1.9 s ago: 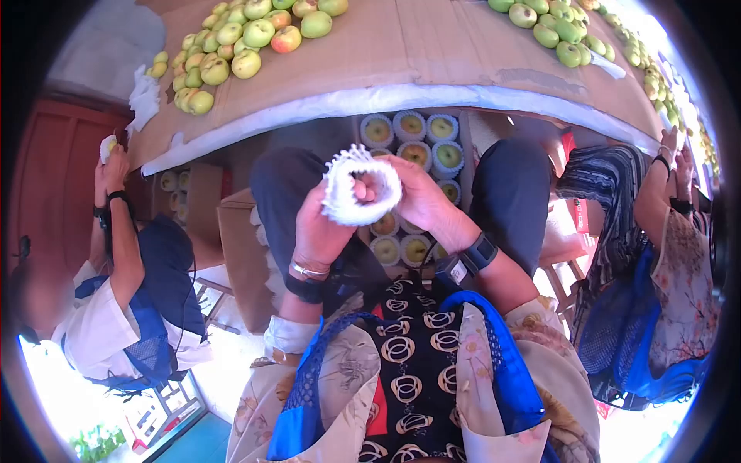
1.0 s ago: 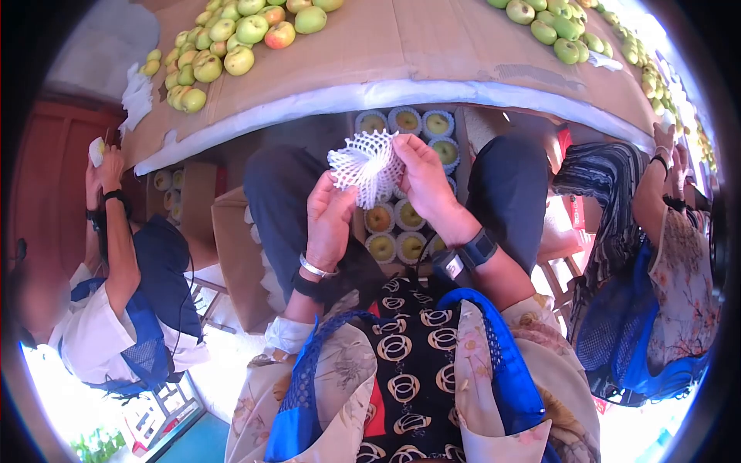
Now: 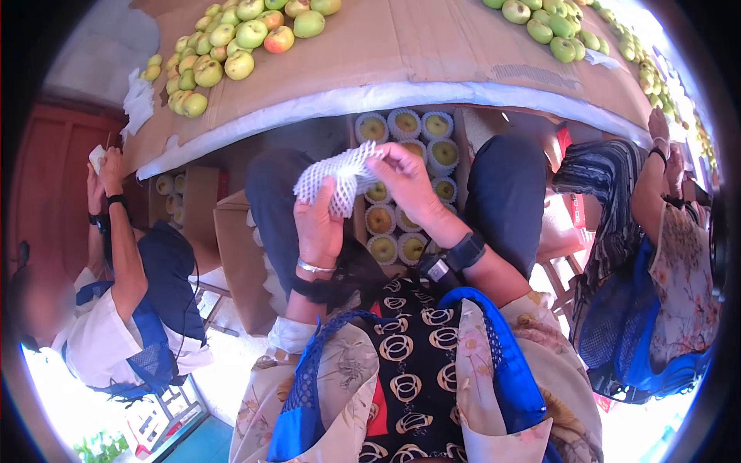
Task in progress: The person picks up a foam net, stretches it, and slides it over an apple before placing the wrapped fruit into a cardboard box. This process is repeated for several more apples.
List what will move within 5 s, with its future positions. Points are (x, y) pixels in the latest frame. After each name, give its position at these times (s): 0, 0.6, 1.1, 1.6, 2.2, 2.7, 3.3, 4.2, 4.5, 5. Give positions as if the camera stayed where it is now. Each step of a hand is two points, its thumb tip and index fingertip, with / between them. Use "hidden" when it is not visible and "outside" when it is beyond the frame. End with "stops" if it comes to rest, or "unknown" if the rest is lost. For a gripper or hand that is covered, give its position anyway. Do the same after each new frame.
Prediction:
white foam net sleeve: (340, 177) (388, 226) (303, 192) (238, 73) (271, 100) (290, 89) (378, 110) (400, 98) (394, 103) (379, 103)
yellow-green apple: (309, 24) (309, 24) (309, 24) (309, 24) (311, 26) (351, 20) (410, 113) (416, 112) (418, 110) (406, 118)
left hand: (329, 180)/(330, 163) (354, 209)/(366, 166) (294, 153)/(296, 138) (196, 72)/(226, 49) (238, 97)/(249, 85) (257, 88)/(270, 75) (341, 95)/(354, 87) (409, 133)/(407, 128) (398, 134)/(396, 124) (389, 136)/(387, 126)
right hand: (369, 164)/(368, 163) (367, 169)/(357, 182) (348, 105)/(341, 88) (342, 61)/(344, 41) (309, 36)/(304, 12) (340, 27)/(347, 8) (417, 120)/(401, 93) (408, 139)/(439, 90) (419, 137)/(429, 90) (419, 144)/(416, 95)

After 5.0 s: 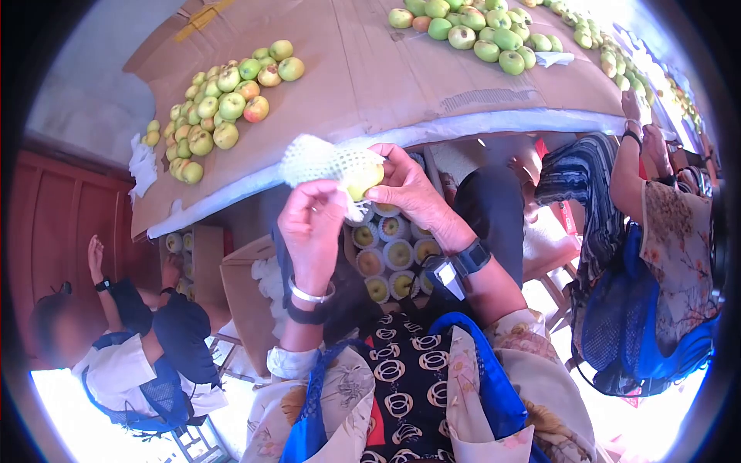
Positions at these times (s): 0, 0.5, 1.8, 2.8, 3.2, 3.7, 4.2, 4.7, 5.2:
white foam net sleeve: (328, 168) (343, 166) (339, 204) (348, 208) (334, 201) (341, 198) (340, 200) (357, 205) (354, 202)
yellow-green apple: (360, 172) (368, 177) (344, 202) (349, 204) (335, 198) (340, 199) (337, 196) (355, 204) (349, 203)
left hand: (337, 195)/(334, 188) (340, 207)/(328, 186) (309, 188)/(335, 177) (315, 191)/(336, 178) (330, 207)/(328, 187) (311, 194)/(337, 182) (304, 193)/(327, 184) (324, 194)/(338, 193) (318, 189)/(348, 182)
right hand: (368, 196)/(363, 151) (377, 188)/(368, 144) (357, 202)/(352, 185) (366, 190)/(364, 181) (349, 224)/(344, 194) (358, 191)/(362, 182) (373, 169)/(370, 162) (378, 210)/(366, 181) (367, 213)/(365, 181)

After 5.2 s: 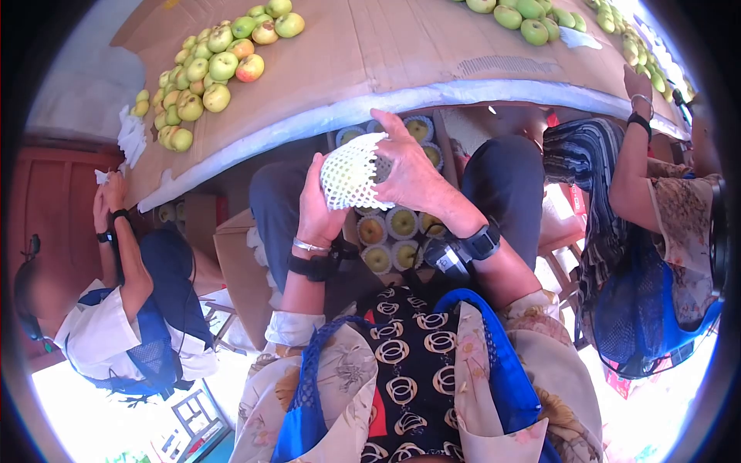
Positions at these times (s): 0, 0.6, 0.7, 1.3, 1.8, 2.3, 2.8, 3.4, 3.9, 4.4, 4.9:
white foam net sleeve: (355, 172) (357, 160) (354, 167) (351, 171) (351, 177) (341, 176) (339, 176) (338, 175) (335, 175) (354, 178) (351, 190)
yellow-green apple: (351, 174) (351, 161) (350, 168) (349, 172) (353, 178) (341, 177) (337, 179) (335, 175) (332, 175) (352, 177) (360, 190)
left hand: (316, 157)/(349, 149) (303, 157)/(329, 142) (303, 153)/(330, 139) (297, 163)/(326, 148) (316, 160)/(346, 148) (304, 162)/(335, 143) (303, 167)/(333, 149) (294, 170)/(326, 146) (296, 167)/(323, 143) (321, 169)/(341, 152) (329, 182)/(344, 161)
right hand: (370, 186)/(369, 150) (367, 177)/(374, 150) (364, 181)/(371, 155) (365, 186)/(370, 159) (356, 198)/(362, 165) (387, 142)/(388, 136) (345, 214)/(346, 182) (353, 188)/(362, 174) (359, 184)/(369, 177) (365, 185)/(356, 164) (354, 209)/(349, 163)

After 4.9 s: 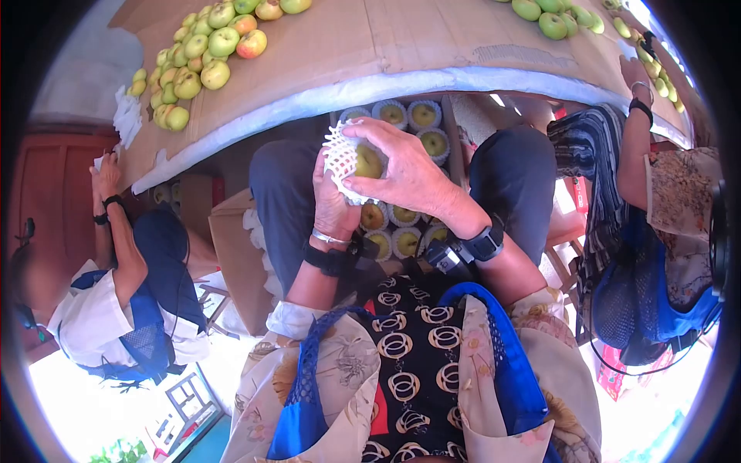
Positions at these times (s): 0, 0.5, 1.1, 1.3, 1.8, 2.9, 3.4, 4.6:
white foam net sleeve: (351, 162) (354, 171) (328, 159) (319, 153) (337, 161) (363, 170) (362, 179) (382, 176)
yellow-green apple: (360, 162) (362, 170) (327, 154) (320, 148) (335, 156) (363, 167) (362, 175) (383, 178)
left hand: (328, 154)/(345, 135) (326, 157)/(348, 138) (288, 150)/(323, 117) (282, 145)/(322, 114) (307, 145)/(331, 131) (313, 167)/(345, 136) (315, 171)/(351, 140) (383, 173)/(374, 143)
right hand: (353, 181)/(350, 132) (357, 187)/(357, 143) (364, 137)/(351, 127) (358, 140)/(352, 130) (351, 172)/(351, 145) (351, 216)/(395, 104) (364, 224)/(400, 114) (375, 213)/(391, 128)

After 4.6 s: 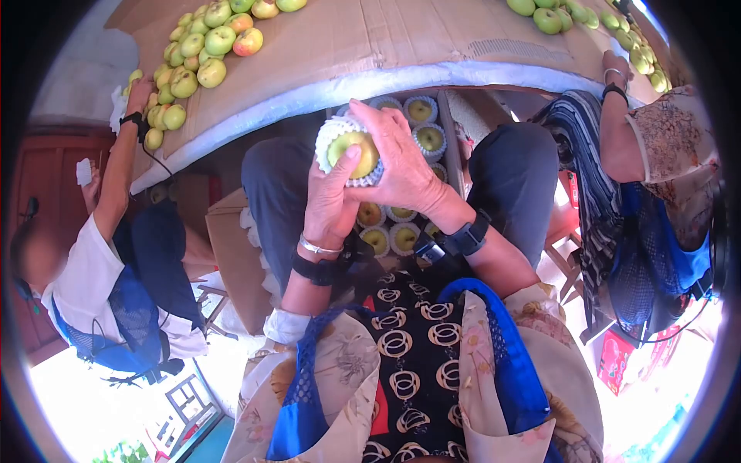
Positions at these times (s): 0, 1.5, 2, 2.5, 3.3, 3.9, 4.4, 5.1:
white foam net sleeve: (351, 153) (312, 161) (352, 240) (372, 202) (371, 206) (371, 207) (369, 209) (425, 177)
yellow-green apple: (352, 154) (312, 161) (352, 240) (372, 201) (372, 203) (372, 205) (369, 207) (425, 177)
left hand: (352, 149)/(346, 125) (314, 164)/(309, 138) (355, 257)/(342, 177) (363, 204)/(355, 177) (367, 202)/(368, 191) (371, 209)/(367, 194) (364, 209)/(356, 194) (410, 176)/(404, 175)
right hand: (345, 189)/(355, 104) (432, 95)/(410, 86) (358, 248)/(352, 224) (380, 198)/(374, 194) (379, 199)/(375, 203) (392, 202)/(388, 207) (380, 208)/(378, 212) (429, 176)/(431, 179)

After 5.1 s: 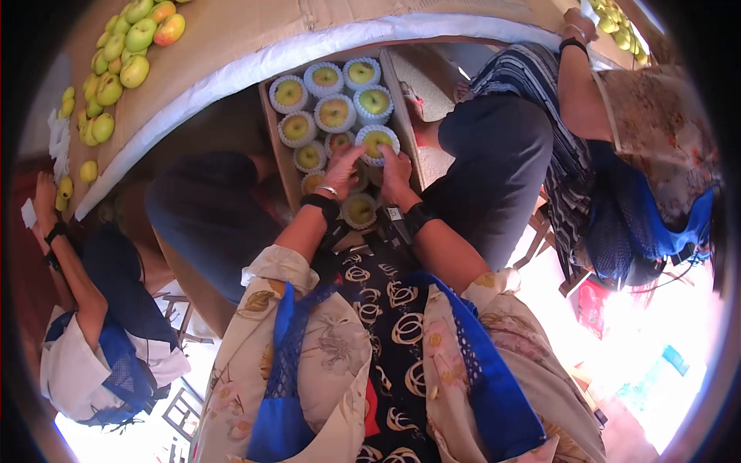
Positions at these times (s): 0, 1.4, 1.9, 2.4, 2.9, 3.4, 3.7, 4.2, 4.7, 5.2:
white foam net sleeve: (377, 145) (382, 132) stops
yellow-green apple: (377, 145) (382, 132) stops
left hand: (362, 146)/(354, 146) (380, 136)/(369, 128) (372, 142)/(368, 139) (378, 139)/(375, 139) (373, 133)/(369, 136) (371, 133)/(371, 137) (366, 135)/(369, 139) (381, 127)/(374, 125) (380, 129)/(373, 127) (371, 136)/(373, 134)
right hand: (381, 144)/(383, 146) (391, 134)/(382, 141) (385, 134)/(379, 140) (385, 131)/(384, 132) (387, 140)/(386, 140) (384, 139)/(380, 141) (381, 141)/(379, 143) (385, 138)/(381, 141) (390, 134)/(387, 136) (371, 140)/(384, 121)

